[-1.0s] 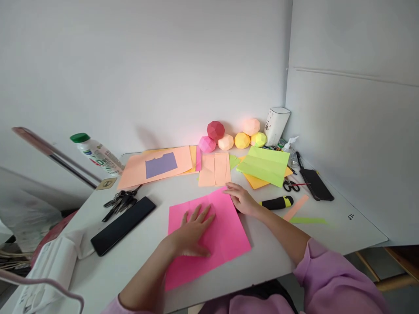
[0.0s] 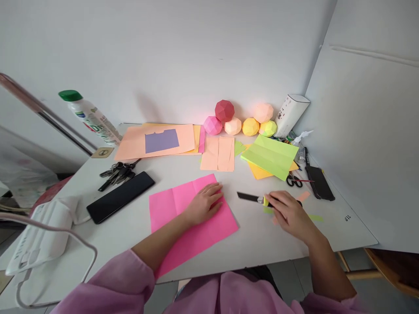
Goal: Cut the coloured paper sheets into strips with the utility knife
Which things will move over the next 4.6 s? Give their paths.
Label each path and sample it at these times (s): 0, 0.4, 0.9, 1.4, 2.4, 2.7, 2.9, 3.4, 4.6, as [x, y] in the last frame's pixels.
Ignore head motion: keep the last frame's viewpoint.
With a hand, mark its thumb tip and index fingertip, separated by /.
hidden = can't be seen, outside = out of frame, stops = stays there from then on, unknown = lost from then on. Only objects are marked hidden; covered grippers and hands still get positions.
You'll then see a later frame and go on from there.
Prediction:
black and yellow utility knife: [269, 201] [263, 245] [266, 245] [261, 255] [261, 251] [256, 244] [256, 243] [253, 236] [249, 226]
left hand: [220, 203]/[225, 198] [220, 203]/[224, 198] [222, 204]/[225, 200] [229, 223]/[230, 201] [231, 234]/[234, 202] stops
right hand: [275, 209]/[261, 199] [277, 254]/[255, 246] [275, 251]/[256, 240] [267, 259]/[251, 246] [269, 256]/[253, 242] [263, 249]/[248, 236] [263, 248]/[248, 235] [260, 240]/[245, 229] [257, 229]/[244, 219]

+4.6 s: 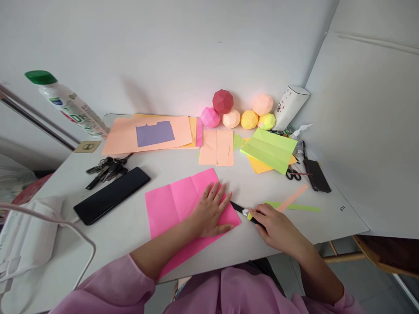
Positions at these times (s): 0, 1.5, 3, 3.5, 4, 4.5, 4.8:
black and yellow utility knife: [258, 222] [251, 207] [241, 193] [238, 187] [237, 185] [237, 187] [241, 187]
left hand: [234, 228]/[231, 193] [227, 208]/[219, 181] [222, 202]/[217, 183] [222, 202]/[217, 184] [222, 202]/[216, 184] [220, 194]/[216, 178] [206, 180]/[204, 166]
right hand: [260, 222]/[246, 213] [252, 208]/[241, 199] [242, 195]/[233, 187] [238, 189]/[230, 181] [236, 187]/[228, 179] [237, 189]/[229, 180] [241, 189]/[229, 182]

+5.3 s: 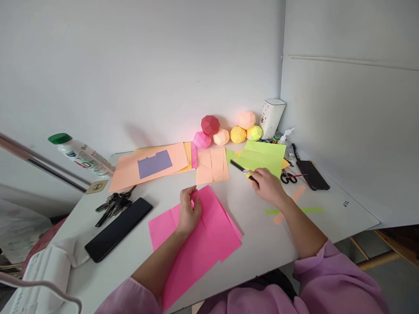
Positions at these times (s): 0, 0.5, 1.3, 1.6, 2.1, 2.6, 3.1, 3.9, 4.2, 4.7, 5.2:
black and yellow utility knife: [255, 180] [272, 182] [272, 182] [272, 182] [272, 182] [272, 182] [272, 182] [272, 181] [277, 184] [271, 245] [271, 254]
small pink paper rectangle: [234, 227] [234, 227] [217, 165] stops
left hand: [197, 197]/[196, 187] [195, 198]/[194, 190] [206, 208]/[204, 197] [208, 209]/[205, 197] [212, 212]/[218, 200] [213, 212]/[214, 199] [214, 212]/[215, 197] [221, 219]/[222, 208] [216, 215]/[216, 203] [215, 211]/[215, 206] [225, 217]/[217, 199]
right hand: [255, 182]/[248, 174] [232, 200]/[232, 197] [227, 172]/[223, 169] [222, 198]/[219, 200] [218, 220]/[213, 213] [219, 236]/[215, 216] [248, 258]/[236, 249] [277, 193]/[278, 188] [284, 195]/[281, 185] [295, 257]/[281, 242] [296, 270]/[281, 254]

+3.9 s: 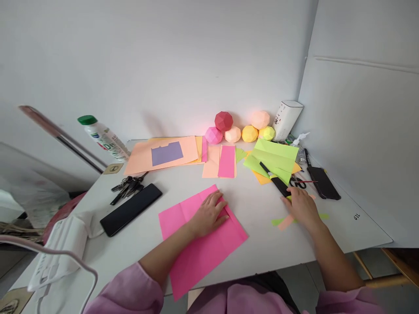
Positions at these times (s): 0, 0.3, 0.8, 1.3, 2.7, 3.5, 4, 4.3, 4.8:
large pink paper sheet: [200, 235] [195, 227] stops
black and yellow utility knife: [280, 185] [285, 188] [275, 247] [274, 256] [271, 252] [265, 243] [265, 240] [262, 236] [259, 232]
left hand: [226, 216]/[227, 205] [221, 211]/[222, 199] [221, 206]/[221, 202] [229, 214]/[223, 196] [231, 217]/[224, 195] unknown
right hand: [284, 197]/[285, 192] [291, 200]/[289, 189] [298, 263]/[285, 246] [298, 276]/[284, 258] [295, 275]/[280, 258] [288, 262]/[273, 248] [286, 257]/[271, 244] [282, 253]/[268, 241] [276, 245]/[264, 233]

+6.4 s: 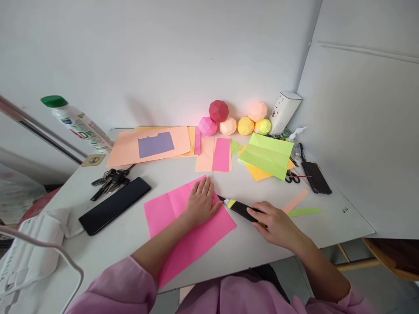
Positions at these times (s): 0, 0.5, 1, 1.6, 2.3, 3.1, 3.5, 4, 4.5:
black and yellow utility knife: [242, 209] [237, 204] [232, 195] [229, 191] [227, 188] [234, 197] [243, 196] [264, 170] [264, 172]
narrow pink paper strip: hidden hidden hidden hidden hidden [231, 207] [231, 207] [231, 207] [223, 204]
left hand: [221, 201]/[213, 183] [223, 203]/[211, 181] [223, 203]/[212, 181] [223, 203]/[212, 181] [223, 203]/[210, 181] [218, 199]/[211, 179] [213, 194]/[212, 182] [215, 201]/[212, 199] [216, 200]/[214, 203]
right hand: [257, 221]/[246, 212] [250, 213]/[240, 205] [242, 205]/[234, 197] [237, 199]/[231, 190] [238, 198]/[230, 190] [247, 203]/[237, 195] [257, 199]/[248, 193] [268, 178]/[265, 170] [229, 209]/[219, 208]

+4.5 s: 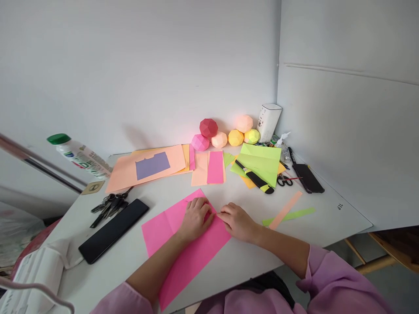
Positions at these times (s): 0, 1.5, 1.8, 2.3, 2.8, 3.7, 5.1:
large pink paper sheet: [185, 243] [207, 239] [207, 240] [208, 243] [199, 244] [200, 245] [198, 233]
narrow pink paper strip: [218, 214] [294, 198] stops
left hand: [212, 212]/[211, 215] [215, 221]/[207, 199] [210, 220]/[205, 197] [209, 220]/[205, 198] unknown
right hand: [226, 219]/[216, 219] [256, 211]/[254, 202] [239, 216]/[237, 209] [234, 214]/[234, 206] [221, 248]/[212, 231] [221, 250]/[213, 235] [267, 188]/[262, 180]

